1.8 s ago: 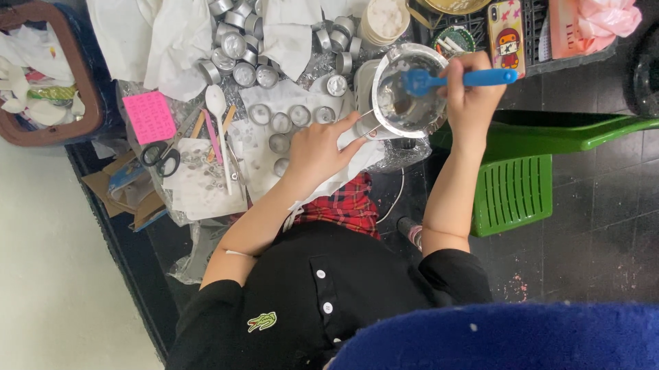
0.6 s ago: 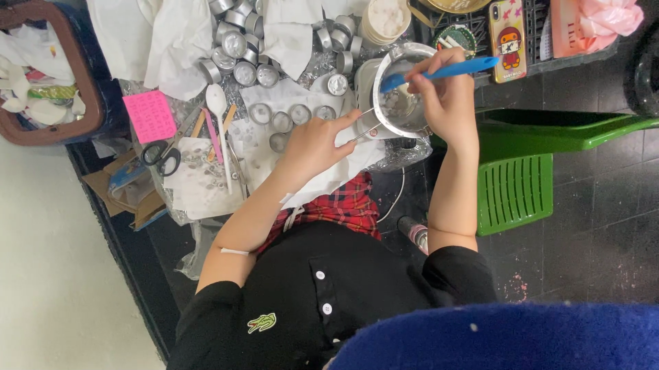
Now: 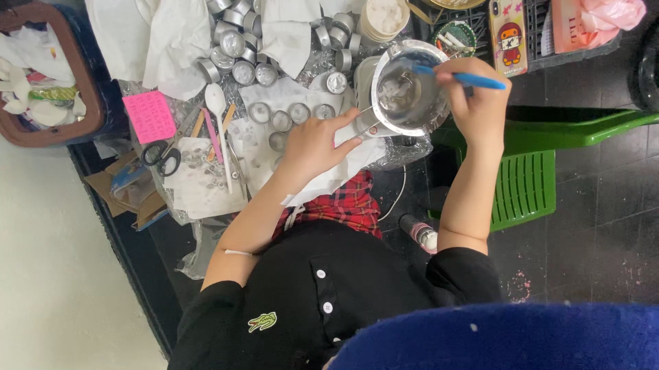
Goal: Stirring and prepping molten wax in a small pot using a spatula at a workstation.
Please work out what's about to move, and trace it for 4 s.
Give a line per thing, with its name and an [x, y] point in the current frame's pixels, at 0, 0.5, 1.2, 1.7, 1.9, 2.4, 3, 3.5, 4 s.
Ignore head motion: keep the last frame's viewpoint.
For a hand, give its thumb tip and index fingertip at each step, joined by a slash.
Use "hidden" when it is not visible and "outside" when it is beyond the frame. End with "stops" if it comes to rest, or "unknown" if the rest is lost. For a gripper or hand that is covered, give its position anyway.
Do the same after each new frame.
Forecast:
blue silicone spatula: [458, 77] [469, 92] [454, 104] [459, 86] [451, 90] [455, 92] [454, 94] [455, 91] [449, 89]
right hand: [444, 67]/[444, 72] [464, 69]/[463, 87] [449, 82]/[442, 98] [455, 62]/[449, 80] [445, 68]/[437, 82] [449, 69]/[439, 84] [448, 71]/[437, 92] [450, 68]/[437, 88] [442, 66]/[430, 89]

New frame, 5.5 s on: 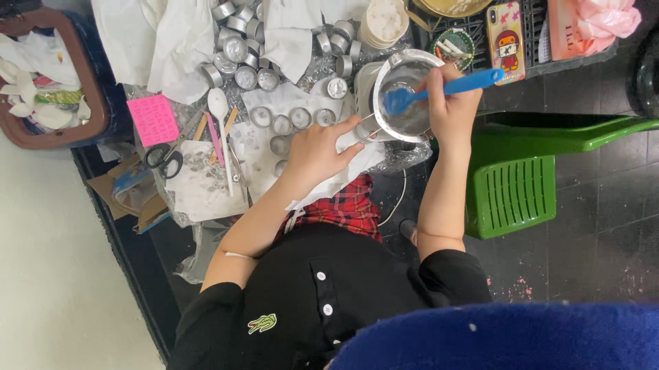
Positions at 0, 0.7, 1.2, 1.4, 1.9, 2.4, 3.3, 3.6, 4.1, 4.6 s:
blue silicone spatula: [444, 89] [446, 90] [448, 89] [457, 87] [458, 86] [453, 86] [453, 85] [459, 81] [468, 90] [447, 105]
right hand: [434, 69]/[424, 88] [438, 70]/[425, 91] [438, 70]/[427, 89] [451, 66]/[439, 86] [454, 63]/[438, 83] [449, 62]/[434, 87] [450, 60]/[435, 80] [454, 57]/[440, 79] [448, 81]/[455, 83] [426, 89]/[426, 106]

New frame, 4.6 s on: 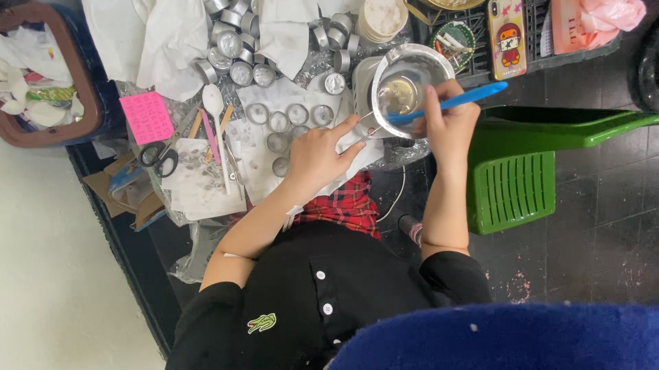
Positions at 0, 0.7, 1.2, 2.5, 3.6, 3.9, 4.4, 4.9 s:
blue silicone spatula: [449, 104] [479, 105] [463, 102] [455, 75] [446, 63] [479, 70] [439, 57] [459, 77]
left hand: [363, 146]/[357, 118] [363, 146]/[358, 118] [361, 147]/[358, 118] [354, 134]/[349, 105] [356, 130]/[350, 101] stops
right hand: [428, 88]/[428, 105] [470, 82]/[470, 86] [455, 85]/[457, 82] [436, 65]/[446, 71] [421, 66]/[432, 63] [456, 61]/[464, 65] [415, 57]/[424, 55] [441, 70]/[439, 72]

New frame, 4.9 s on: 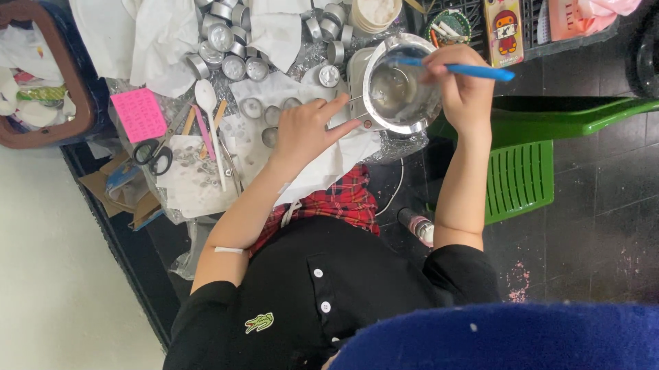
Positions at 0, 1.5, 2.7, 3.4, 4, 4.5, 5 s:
blue silicone spatula: [455, 69] [436, 66] [468, 75] [453, 71] [436, 65] [459, 99] [436, 105]
right hand: [437, 62]/[435, 64] [423, 46]/[407, 67] [458, 64]/[449, 72] [435, 68]/[432, 72] [421, 61]/[419, 61] [447, 85]/[437, 96] [426, 90]/[420, 99]

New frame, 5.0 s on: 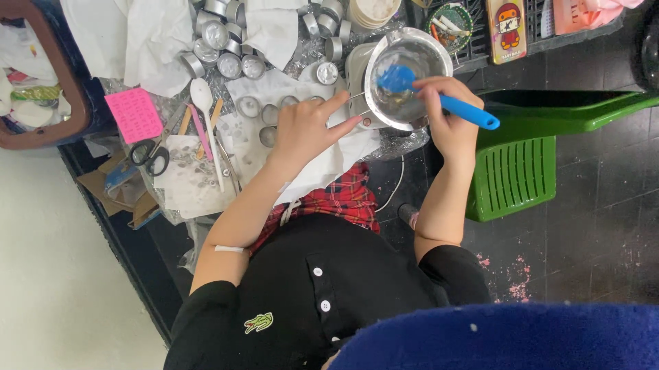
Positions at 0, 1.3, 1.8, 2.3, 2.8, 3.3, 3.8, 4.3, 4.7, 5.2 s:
blue silicone spatula: [439, 100] [436, 103] [449, 90] [459, 89] [445, 95] [452, 101] [471, 94] [471, 111] [504, 114] [477, 106]
left hand: [357, 119]/[344, 96] [360, 121]/[346, 96] [359, 122]/[346, 96] [359, 123]/[345, 97] [358, 121]/[345, 95] [358, 121]/[346, 96] [360, 119]/[345, 95] [341, 126]/[328, 83] [250, 130]/[242, 115] [348, 127]/[341, 119]
right hand: [429, 85]/[423, 94] [426, 80]/[418, 89] [455, 73]/[450, 83] [469, 71]/[462, 82] [445, 77]/[443, 89] [460, 76]/[450, 97] [503, 85]/[484, 90] [516, 111]/[494, 115] [543, 114]/[525, 122] [515, 106]/[497, 112]

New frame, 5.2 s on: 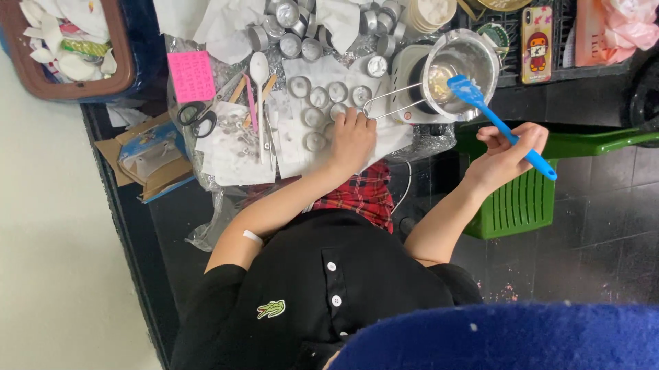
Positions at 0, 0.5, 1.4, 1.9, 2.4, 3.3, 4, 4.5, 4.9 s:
blue silicone spatula: [501, 126] [492, 126] [485, 128] [483, 128] [479, 130] [487, 132] stops
thin metal scraping tool: hidden hidden hidden [398, 141] [445, 100] [451, 101] [451, 101] [455, 95] [449, 98]
left hand: [372, 134]/[366, 125] [364, 142]/[366, 132] [359, 131]/[358, 124] [386, 147]/[383, 143] [436, 110]/[433, 107] [434, 122]/[436, 113] [437, 115]/[435, 119] [438, 106]/[435, 113] [428, 112]/[426, 117]
right hand: [539, 130]/[519, 135] [530, 132]/[509, 134] [522, 135]/[503, 137] [518, 140]/[502, 142] [513, 145]/[499, 149] stops

